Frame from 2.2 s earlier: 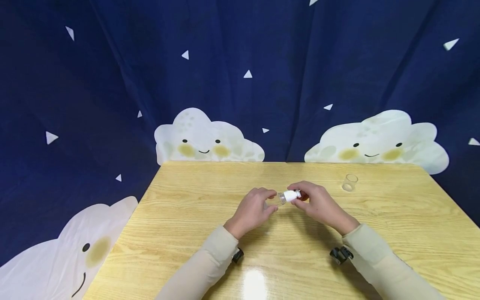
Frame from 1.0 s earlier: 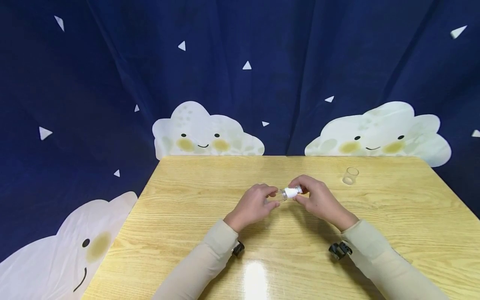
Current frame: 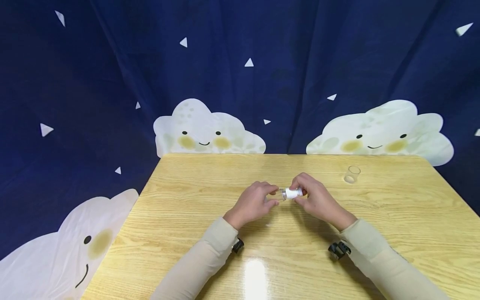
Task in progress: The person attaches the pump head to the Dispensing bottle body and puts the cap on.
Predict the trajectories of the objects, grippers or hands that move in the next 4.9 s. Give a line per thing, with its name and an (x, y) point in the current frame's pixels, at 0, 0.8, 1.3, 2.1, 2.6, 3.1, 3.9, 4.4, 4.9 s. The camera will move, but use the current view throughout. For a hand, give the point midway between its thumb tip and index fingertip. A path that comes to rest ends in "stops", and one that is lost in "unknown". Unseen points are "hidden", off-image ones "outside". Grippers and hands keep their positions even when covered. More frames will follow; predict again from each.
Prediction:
right hand: (296, 195) (289, 194) (288, 186) (291, 191) (292, 188) (297, 188) (293, 190) (292, 191) (293, 194)

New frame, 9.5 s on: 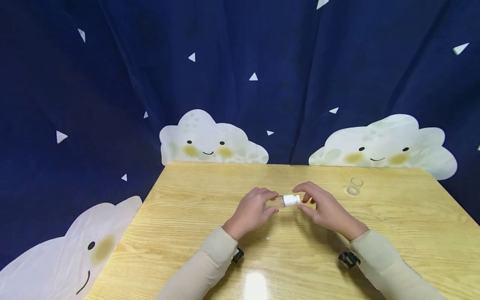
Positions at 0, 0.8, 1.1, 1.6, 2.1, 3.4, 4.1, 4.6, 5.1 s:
clear dispensing bottle body: (274, 202) (274, 203) (274, 204) (274, 203) (274, 204) (279, 216) (278, 212) (274, 209) (276, 203)
white pump head: (291, 200) (291, 201) (291, 201) (291, 201) (291, 203) (289, 204) (286, 200) (278, 194) (278, 188)
left hand: (281, 202) (280, 204) (280, 204) (280, 204) (282, 204) (289, 210) (287, 205) (281, 199) (283, 195)
right hand: (297, 199) (295, 201) (294, 202) (294, 202) (294, 204) (291, 205) (302, 200) (315, 203) (329, 202)

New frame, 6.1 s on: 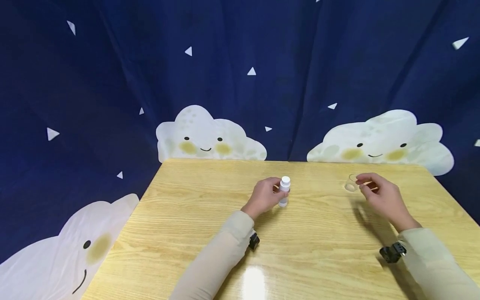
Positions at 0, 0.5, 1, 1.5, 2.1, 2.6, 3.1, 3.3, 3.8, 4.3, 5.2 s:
clear plastic cap: (352, 182) (352, 182) (352, 182) (353, 182) (350, 183) (349, 183) (340, 176) (331, 172) (316, 170) (311, 170) (307, 173)
right hand: (360, 181) (368, 175) (362, 177) (355, 180) (351, 182) (351, 184) (339, 175) (332, 172) (319, 169) (316, 171) (311, 170)

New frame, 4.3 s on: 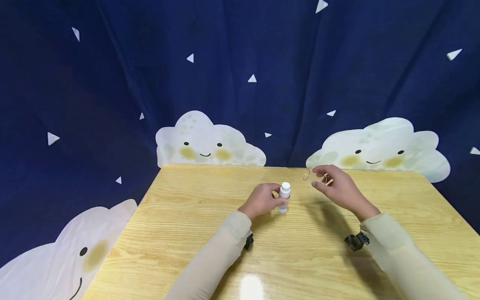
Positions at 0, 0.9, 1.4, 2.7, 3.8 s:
clear plastic cap: (311, 177) (307, 179) (298, 177) (287, 184) (285, 188)
right hand: (315, 177) (311, 176) (298, 176) (290, 183) (287, 188)

